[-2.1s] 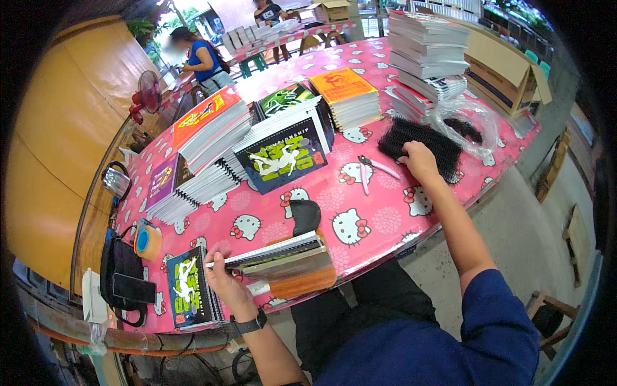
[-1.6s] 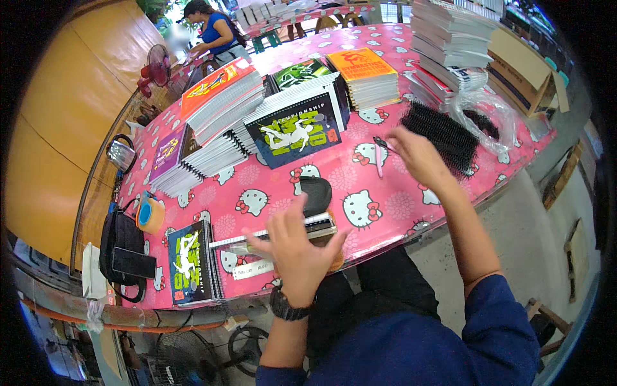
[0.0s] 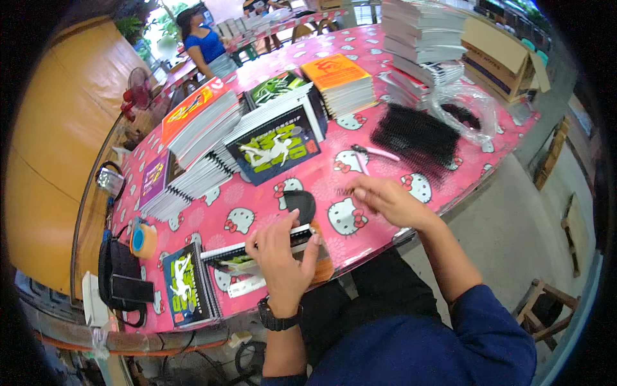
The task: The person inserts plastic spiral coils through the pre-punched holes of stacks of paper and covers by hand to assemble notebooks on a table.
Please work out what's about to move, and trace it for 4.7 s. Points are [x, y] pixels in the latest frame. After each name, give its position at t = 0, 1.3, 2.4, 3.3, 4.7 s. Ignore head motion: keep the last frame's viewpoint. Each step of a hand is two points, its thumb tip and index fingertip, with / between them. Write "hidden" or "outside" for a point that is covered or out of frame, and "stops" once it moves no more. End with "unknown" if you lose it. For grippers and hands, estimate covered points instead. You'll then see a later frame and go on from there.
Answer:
navy badminton notebook: [251, 255] [243, 260] [238, 258] [285, 241] [273, 238]
black plastic spiral coil: [362, 193] [339, 216] [359, 229] [337, 196] [341, 218]
left hand: [313, 236]/[296, 218] [305, 240]/[300, 235] [309, 237]/[302, 230] [290, 236]/[279, 228] [282, 243]/[256, 222]
right hand: [359, 191]/[351, 187] [321, 224]/[315, 224] [302, 212]/[286, 185] [320, 196]/[305, 214] [291, 206]/[294, 206]

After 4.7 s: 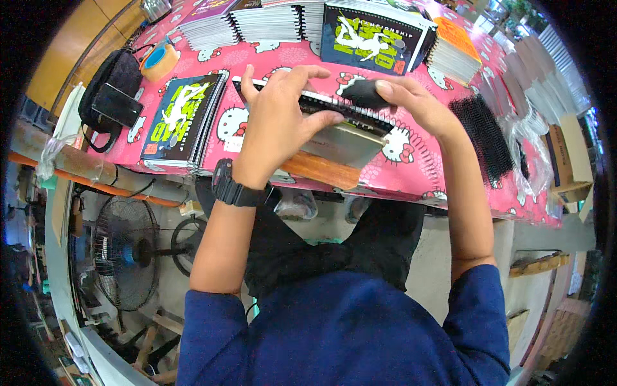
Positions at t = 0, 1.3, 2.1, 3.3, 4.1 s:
navy badminton notebook: [323, 108] [311, 106] [311, 106] [326, 126] [336, 126]
black plastic spiral coil: [410, 135] [339, 90] [339, 90] [409, 135] [378, 122]
black rubber pad: [364, 94] hidden hidden [358, 95] [326, 91]
left hand: [334, 118]/[325, 77] [82, 259]/[86, 265] [78, 248]/[83, 257] [292, 106]/[275, 91] [283, 106]/[271, 87]
right hand: [375, 87]/[363, 95] [414, 98]/[395, 93] [408, 98]/[388, 96] [371, 90]/[352, 92] [332, 88]/[332, 94]

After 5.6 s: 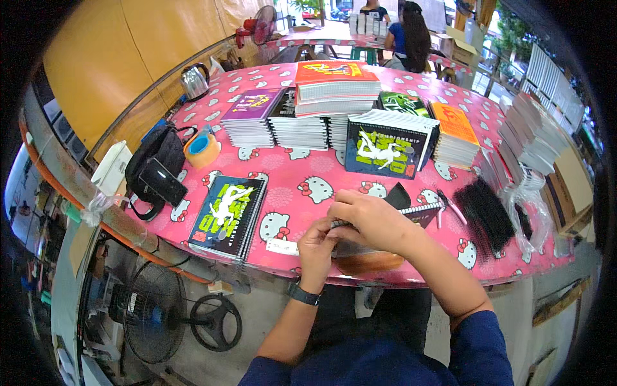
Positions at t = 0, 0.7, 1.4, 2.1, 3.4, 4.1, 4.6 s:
navy badminton notebook: [393, 224] [256, 196] [225, 219] [219, 216] [229, 208] stops
navy badminton notebook: [383, 152] [383, 152] [383, 152] [383, 152] [374, 179] [342, 230] [352, 229]
black plastic spiral coil: [395, 213] [217, 177] [199, 204] [197, 205] [267, 170] hidden hidden
left hand: [336, 230]/[335, 220] [195, 224]/[188, 219] [181, 234]/[186, 226] [180, 234]/[183, 226] [337, 192]/[322, 173] [300, 213]/[302, 194] [315, 199]/[311, 185]
right hand: [337, 235]/[338, 219] [341, 249]/[338, 231] [252, 174]/[252, 177] [246, 230]/[249, 200] [431, 207]/[430, 191] [410, 233]/[410, 231] [450, 191]/[448, 184]

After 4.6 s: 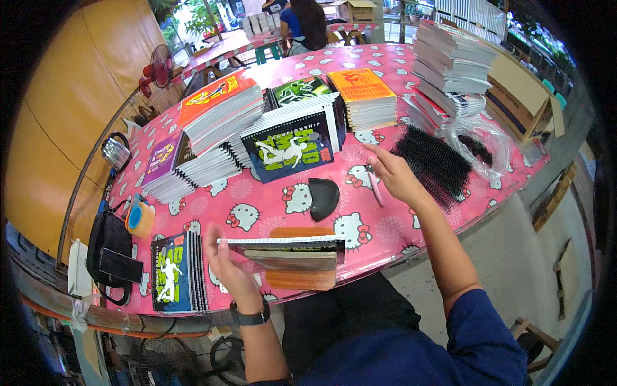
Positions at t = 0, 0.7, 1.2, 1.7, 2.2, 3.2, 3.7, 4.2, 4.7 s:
navy badminton notebook: [281, 247] [279, 248] [275, 243] [272, 241] [271, 247] [270, 244] [272, 244] [270, 245] [265, 248]
black plastic spiral coil: hidden [413, 120] [374, 203] [384, 212] [384, 220] [371, 230] [376, 225] [381, 228] [377, 230]
left hand: [228, 239]/[223, 225] [347, 242]/[336, 227] [334, 227]/[330, 214] [333, 224]/[330, 217] [332, 233]/[331, 230] [334, 234]/[325, 217] [340, 233]/[336, 222] [338, 231]/[330, 227] [338, 237]/[329, 229]
right hand: [371, 162]/[367, 155] [419, 112]/[410, 113] [354, 212]/[344, 204] [349, 209]/[340, 204] [352, 220]/[343, 216] [343, 231]/[338, 218] [347, 225]/[331, 204] [388, 211]/[390, 198] [335, 214]/[311, 183]

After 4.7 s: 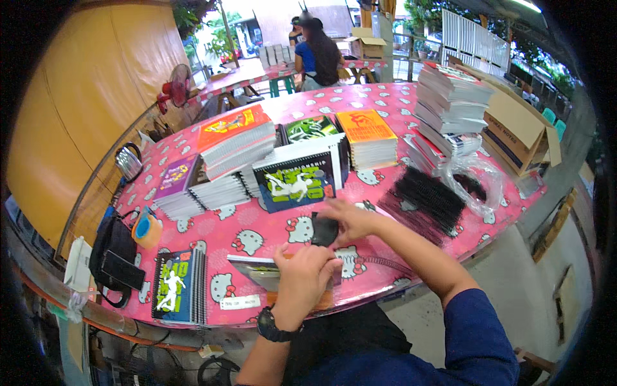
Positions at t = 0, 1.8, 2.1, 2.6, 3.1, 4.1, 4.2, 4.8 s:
navy badminton notebook: [273, 268] [278, 269] [279, 271] [272, 277] [285, 271] [277, 274] [277, 272] [287, 271]
black plastic spiral coil: [376, 261] [373, 263] [368, 262] [351, 259] [337, 250] [315, 256] [315, 255] [320, 253]
black rubber pad: [325, 230] [323, 252] [319, 251] [306, 249] [303, 243] [288, 235] [277, 233] [307, 234]
left hand: [340, 264]/[332, 257] [320, 269]/[291, 243] [320, 269]/[289, 241] [319, 270]/[275, 239] [279, 262]/[239, 242] [265, 260]/[244, 243] [265, 259]/[246, 242] [272, 262]/[255, 247]
right hand: [339, 245]/[319, 215] [339, 239]/[326, 241] [330, 237]/[323, 238] [318, 237]/[312, 241] [311, 233]/[306, 236] [284, 236]/[281, 238] [281, 229]/[279, 233] [315, 240]/[307, 222]

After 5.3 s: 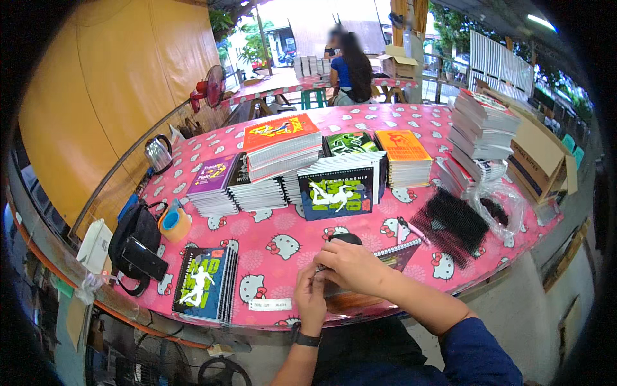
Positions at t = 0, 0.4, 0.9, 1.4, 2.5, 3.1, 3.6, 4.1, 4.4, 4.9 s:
navy badminton notebook: [376, 262] [370, 262] [227, 266] [201, 282] [198, 280] [198, 280] hidden hidden hidden hidden
navy badminton notebook: [336, 193] [336, 193] [336, 193] [336, 193] [336, 193] [342, 191] [386, 225] [385, 234] [388, 234] [367, 245]
black plastic spiral coil: [388, 251] [379, 249] [223, 245] hidden hidden hidden hidden hidden hidden hidden
left hand: [320, 274]/[319, 265] [315, 272]/[317, 265] [169, 259]/[175, 252] [223, 243]/[221, 244] [259, 215]/[256, 211] [329, 173]/[329, 166] [363, 192]/[368, 179] [366, 202]/[373, 190] [365, 209]/[372, 198] [368, 229]/[378, 219]
right hand: [323, 276]/[321, 263] [322, 274]/[320, 265] [415, 245]/[417, 229] [396, 265]/[394, 254] [399, 268]/[385, 260] [404, 252]/[387, 254] [379, 283]/[377, 266] [378, 282]/[377, 264] [376, 282]/[376, 264] [389, 266]/[388, 258]

